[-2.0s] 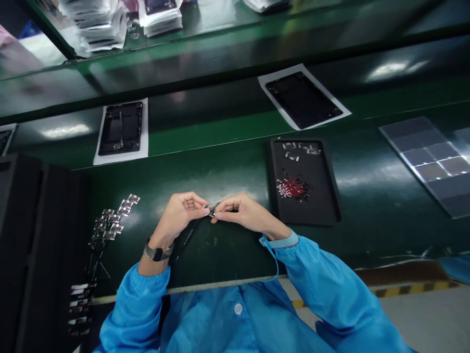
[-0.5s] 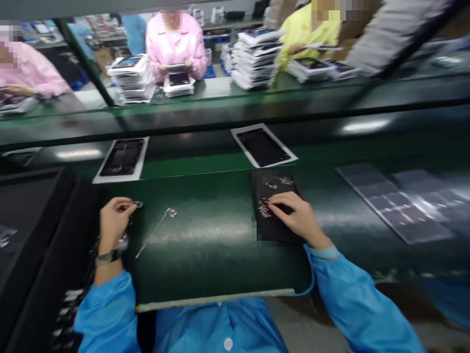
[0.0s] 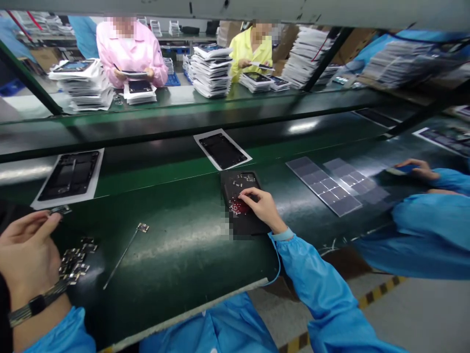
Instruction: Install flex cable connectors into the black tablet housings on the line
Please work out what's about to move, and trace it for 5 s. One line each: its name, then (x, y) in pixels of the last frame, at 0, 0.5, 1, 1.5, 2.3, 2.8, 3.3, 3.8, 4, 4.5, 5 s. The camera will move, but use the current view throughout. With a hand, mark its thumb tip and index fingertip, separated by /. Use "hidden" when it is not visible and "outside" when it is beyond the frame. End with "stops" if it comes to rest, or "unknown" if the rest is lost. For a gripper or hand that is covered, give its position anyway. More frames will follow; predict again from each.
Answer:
black tablet housing on white sheet: (222, 150) (222, 150) (222, 150) (222, 150) (222, 150) (222, 150) (222, 150) (222, 150) (222, 150) (222, 150) (169, 160)
flex cable with connector board: (62, 210) (83, 213) (161, 225) (179, 225) (185, 232) (184, 230) (185, 233) (184, 234) (184, 235) (184, 236) (138, 215)
left hand: (65, 210)/(46, 214) (81, 216)/(75, 205) (162, 224)/(161, 220) (181, 225)/(179, 221) (185, 233)/(185, 228) (185, 233)/(185, 228) (185, 235)/(185, 229) (184, 234)/(184, 229) (185, 235)/(184, 230) (186, 237)/(186, 232) (140, 214)/(137, 212)
right hand: (239, 194)/(240, 196) (243, 183)/(243, 185) (246, 187)/(249, 188) (207, 211)/(211, 213) (188, 236)/(192, 238) (187, 235)/(191, 237) (187, 236)/(191, 239) (185, 236)/(190, 239) (185, 238)/(189, 240) (185, 239)/(189, 241) (197, 168)/(197, 170)

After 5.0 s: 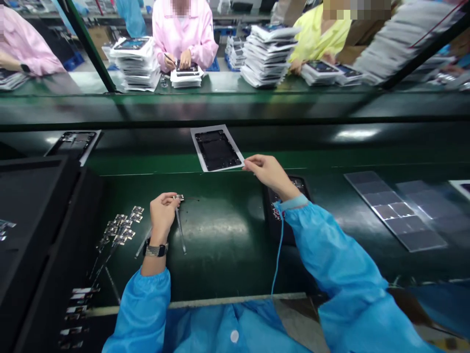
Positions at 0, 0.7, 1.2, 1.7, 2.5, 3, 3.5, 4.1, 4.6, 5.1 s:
black tablet housing on white sheet: (217, 149) (209, 148) (223, 217) (222, 219) (222, 212) stops
flex cable with connector board: (179, 198) (174, 192) (161, 192) (199, 206) (233, 234) (236, 241) (236, 242) (237, 244) stops
left hand: (181, 197)/(177, 195) (173, 192)/(171, 190) (163, 194)/(158, 189) (199, 206)/(198, 195) (233, 236)/(230, 231) (237, 241)/(234, 236) (236, 242)/(234, 237) (236, 243)/(234, 239) (237, 247)/(234, 242) (236, 247)/(234, 243)
right hand: (244, 162)/(242, 164) (224, 148)/(226, 150) (246, 232)/(248, 240) (240, 250)/(229, 247) (234, 240)/(233, 246) (234, 243)/(236, 251) stops

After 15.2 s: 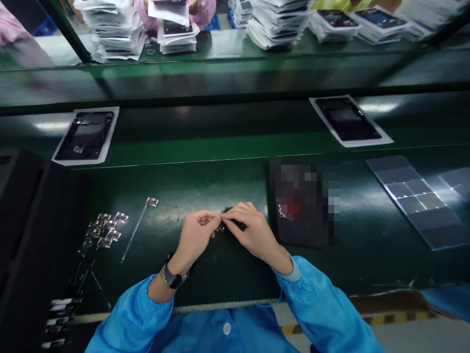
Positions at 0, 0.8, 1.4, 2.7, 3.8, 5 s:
flex cable with connector board: (220, 225) (220, 222) (221, 219) (218, 219) (199, 217) (166, 202)
left hand: (224, 216)/(223, 222) (224, 220)/(225, 222) (220, 216)/(220, 214) (217, 216)/(216, 214) (200, 211)/(198, 211) (115, 219)/(113, 216)
right hand: (223, 217)/(216, 221) (226, 217)/(225, 222) (225, 222)/(226, 226) (221, 222)/(223, 225) (233, 222)/(230, 215) (297, 191)/(297, 195)

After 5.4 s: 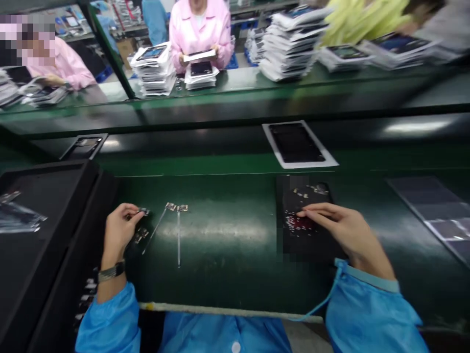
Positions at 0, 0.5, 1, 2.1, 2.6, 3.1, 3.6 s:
flex cable with connector board: (144, 212) (168, 217) (202, 224) (232, 229) (232, 232) (232, 235) (234, 235)
right hand: (302, 209)/(304, 210) (313, 208)/(311, 209) (257, 230)/(257, 232) (238, 232)/(238, 237) (236, 235)/(237, 239) stops

